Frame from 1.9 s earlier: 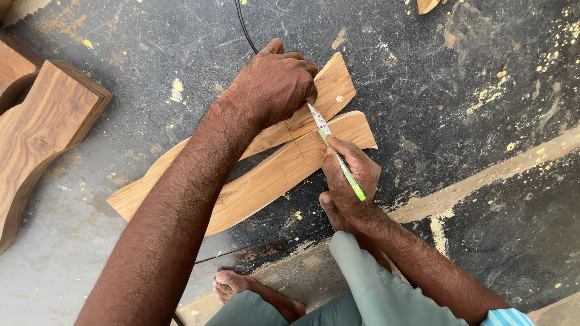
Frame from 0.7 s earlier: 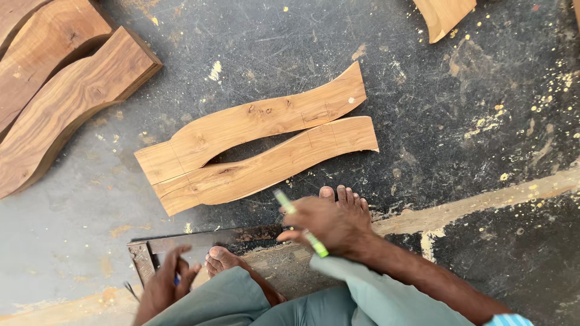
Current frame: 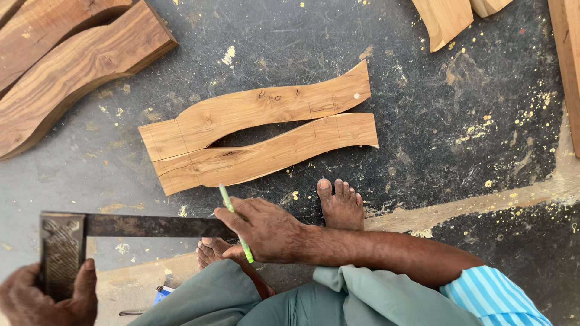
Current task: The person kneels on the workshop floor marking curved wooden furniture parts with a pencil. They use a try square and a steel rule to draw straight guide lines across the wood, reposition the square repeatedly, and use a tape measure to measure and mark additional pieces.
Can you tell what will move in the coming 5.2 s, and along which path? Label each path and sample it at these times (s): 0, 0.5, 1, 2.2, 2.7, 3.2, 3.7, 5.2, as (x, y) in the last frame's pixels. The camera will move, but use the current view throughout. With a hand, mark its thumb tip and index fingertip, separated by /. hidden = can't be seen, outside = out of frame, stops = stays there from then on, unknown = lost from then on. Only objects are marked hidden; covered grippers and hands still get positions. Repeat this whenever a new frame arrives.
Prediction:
green pen: (237, 224) (390, 205) (390, 185) (402, 153) (397, 123) (383, 96) (379, 97) (377, 88)
metal try square: (80, 235) (360, 138) (365, 124) (359, 99) (356, 97) (356, 94) (353, 87) (347, 75)
left hand: (94, 262)/(46, 269) (328, 159)/(318, 119) (330, 141)/(319, 112) (324, 117)/(312, 92) (323, 119)/(312, 93) (323, 117)/(311, 92) (321, 111)/(313, 82) (316, 102)/(308, 73)
right hand: (228, 257)/(221, 209) (365, 202)/(385, 179) (369, 184)/(387, 168) (389, 147)/(395, 134) (391, 118)/(391, 105) (354, 109)/(375, 83) (360, 105)/(371, 84) (357, 96)/(367, 79)

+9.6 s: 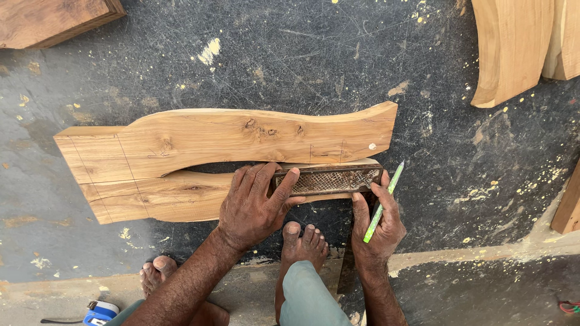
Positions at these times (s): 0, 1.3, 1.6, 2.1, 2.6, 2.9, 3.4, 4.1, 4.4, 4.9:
green pen: (383, 202) (340, 205) (345, 210) (429, 195) (389, 160) (393, 163) (390, 168) (381, 168) (371, 173) (388, 174)
metal try square: (348, 180) (341, 178) (352, 184) (360, 184) (358, 176) (358, 176) (360, 179) (356, 179) (352, 184) (360, 186)
left hand: (300, 201)/(295, 169) (298, 202)/(293, 169) (321, 224)/(330, 201) (340, 219)/(345, 186) (344, 215)/(346, 181) (345, 226)/(346, 181) (346, 222)/(349, 183) (346, 229)/(346, 185) (347, 221)/(347, 186) (343, 218)/(346, 188)
right hand: (357, 197)/(373, 186) (323, 203)/(329, 191) (336, 207)/(337, 191) (406, 198)/(396, 185) (364, 168)/(362, 160) (368, 173)/(367, 162) (366, 177)/(368, 166) (359, 178)/(356, 167) (352, 183)/(348, 171) (365, 184)/(363, 174)

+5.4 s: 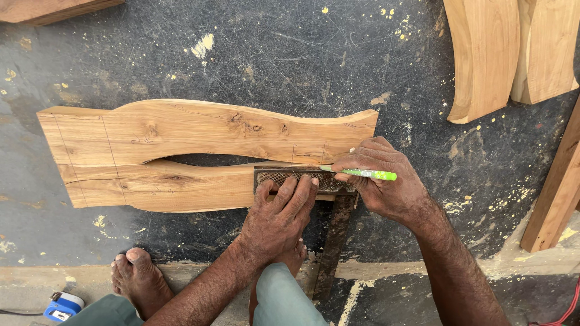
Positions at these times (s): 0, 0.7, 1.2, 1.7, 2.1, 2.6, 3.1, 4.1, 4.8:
green pen: (359, 172) (351, 173) (337, 174) (339, 175) (386, 247) (376, 325) outside (392, 181) (380, 193)
metal try square: (329, 183) (326, 186) (322, 190) (322, 191) (327, 200) (330, 247) (416, 225) (332, 213) (323, 221)
left hand: (307, 212)/(313, 182) (306, 215)/(312, 185) (306, 215)/(311, 188) (306, 218)/(312, 190) (299, 225)/(307, 200) (320, 302)/(340, 276) (280, 238)/(327, 207) (260, 233)/(260, 184) (259, 225)/(267, 196)
right hand: (337, 179)/(336, 169) (330, 182)/(328, 170) (319, 184)/(316, 173) (317, 185)/(315, 175) (354, 236)/(378, 227) (347, 318)/(368, 302) outside (356, 182)/(399, 156) (340, 191)/(381, 157)

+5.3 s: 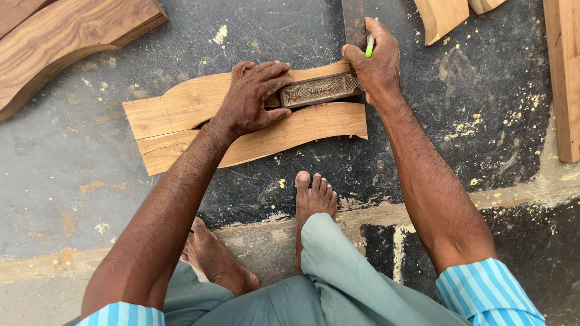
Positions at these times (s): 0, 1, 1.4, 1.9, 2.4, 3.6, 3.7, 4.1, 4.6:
green pen: (371, 41) (374, 42) (374, 43) (374, 43) (374, 43) (295, 130) (292, 129) (275, 125) (270, 127)
metal try square: (337, 86) (338, 87) (339, 87) (337, 86) (338, 87) (317, 84) stops
left hand: (289, 114)/(291, 77) (291, 117)/(292, 80) (291, 117)/(293, 80) (290, 116)/(292, 80) (294, 111)/(293, 80) (261, 99)/(297, 88) (260, 97)/(294, 87) stops
right hand: (340, 45)/(359, 13) (339, 44)/(362, 10) (340, 46)/(359, 13) (340, 46)/(358, 12) (336, 41)/(361, 4) (288, 124)/(298, 114) (285, 122)/(296, 113) (270, 119)/(280, 108) (265, 121)/(273, 113)

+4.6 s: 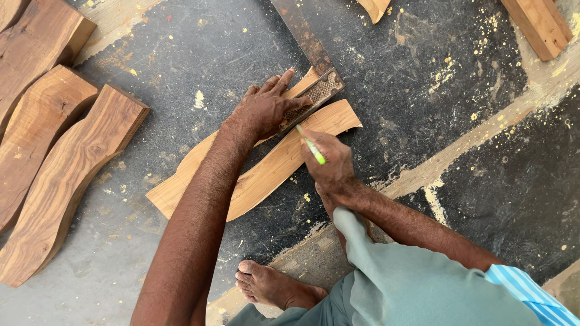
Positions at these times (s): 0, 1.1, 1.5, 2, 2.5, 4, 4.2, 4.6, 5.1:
green pen: (311, 145) (308, 153) (423, 126) (420, 127) (393, 82) (359, 70) stops
metal try square: (321, 88) (322, 88) (324, 75) (264, 40) (260, 28) stops
left hand: (285, 122)/(310, 100) (289, 121)/(314, 99) (301, 105)/(313, 78) (240, 68)/(250, 50) (248, 214)/(219, 164) (244, 198)/(205, 170) (244, 199)/(205, 171) (243, 198)/(201, 166) (243, 198)/(201, 168)
right hand: (305, 142)/(307, 132) (305, 148)/(305, 136) (407, 130)/(397, 125) (413, 133)/(404, 130) (385, 107)/(385, 71) (373, 107)/(353, 48) stops

